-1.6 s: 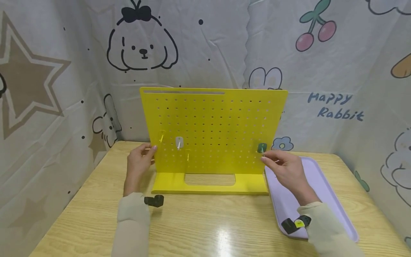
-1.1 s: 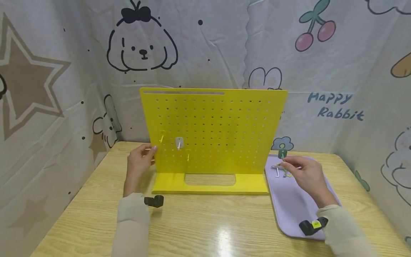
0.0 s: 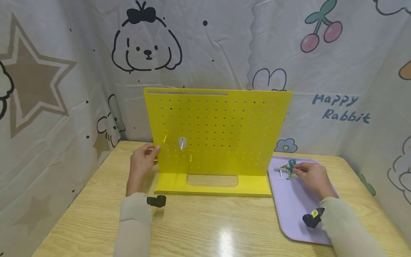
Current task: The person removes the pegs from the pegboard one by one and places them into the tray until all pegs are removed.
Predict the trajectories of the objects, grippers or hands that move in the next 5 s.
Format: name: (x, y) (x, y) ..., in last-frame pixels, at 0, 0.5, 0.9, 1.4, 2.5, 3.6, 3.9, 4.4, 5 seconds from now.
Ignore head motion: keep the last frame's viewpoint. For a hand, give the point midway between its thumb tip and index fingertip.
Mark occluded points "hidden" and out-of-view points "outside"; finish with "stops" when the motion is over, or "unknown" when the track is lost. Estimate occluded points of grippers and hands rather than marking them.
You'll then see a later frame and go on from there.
yellow peg hook: (191, 157) (191, 157) (191, 157) (191, 157) (191, 157) (191, 157) (191, 157) (191, 156) (202, 156)
right hand: (290, 169) (287, 167) (282, 162) (268, 160) (223, 163) (191, 162) (190, 163) (189, 162) (200, 163)

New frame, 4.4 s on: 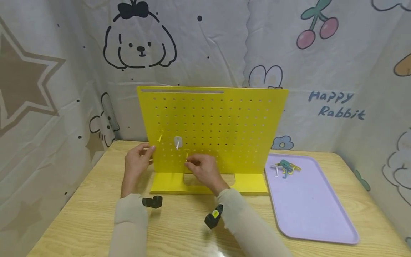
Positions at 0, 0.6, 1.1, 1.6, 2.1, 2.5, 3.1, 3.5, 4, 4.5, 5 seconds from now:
yellow peg hook: (187, 155) (198, 155) (220, 155) (240, 157) (263, 159) (282, 158) (293, 161) (294, 163) (291, 166) hidden hidden
right hand: (185, 162) (196, 163) (218, 163) (239, 165) (262, 165) (279, 164) (289, 167) (291, 169) (291, 170) (286, 165) (270, 162)

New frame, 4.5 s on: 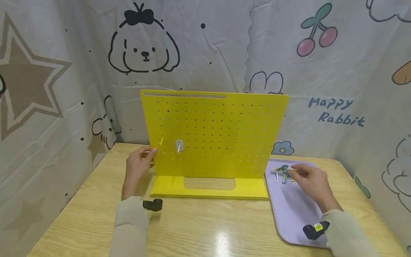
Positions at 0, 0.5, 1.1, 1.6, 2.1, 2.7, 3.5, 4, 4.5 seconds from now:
right hand: (287, 169) (270, 166) (247, 165) (227, 162) (208, 158) (185, 156) (178, 154) stops

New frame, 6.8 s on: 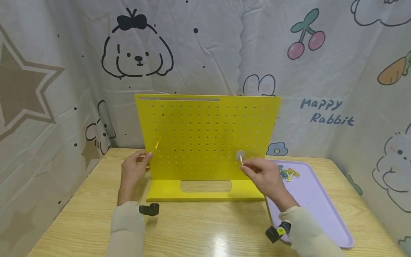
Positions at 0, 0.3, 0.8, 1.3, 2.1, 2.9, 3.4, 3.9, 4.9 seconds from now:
white peg hook: (241, 156) (257, 158) (277, 162) (291, 166) (291, 170) hidden hidden (296, 177) (296, 177)
right hand: (240, 166) (256, 166) (275, 168) (289, 170) (290, 175) (281, 170) (259, 163) (236, 161) (196, 154)

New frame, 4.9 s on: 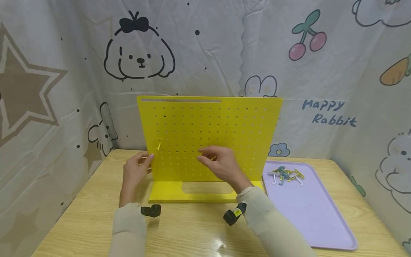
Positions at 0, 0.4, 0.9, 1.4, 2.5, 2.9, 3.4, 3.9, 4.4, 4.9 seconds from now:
yellow peg hook: (159, 146) (159, 146) (159, 146) (159, 146) (160, 144) (164, 145) (185, 151) (211, 153) (239, 157) (269, 158)
right hand: (198, 155) (185, 154) (174, 152) (161, 150) (158, 150) (163, 152) (184, 158) (211, 161) (239, 164) (267, 166)

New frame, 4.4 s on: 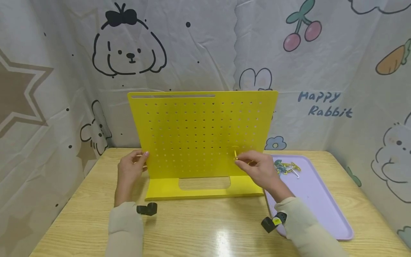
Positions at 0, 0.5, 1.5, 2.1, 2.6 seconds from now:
yellow peg hook: (235, 153) (265, 153) (289, 163) (288, 168) (287, 168)
right hand: (235, 160) (263, 161) (286, 168) (287, 173) (284, 173)

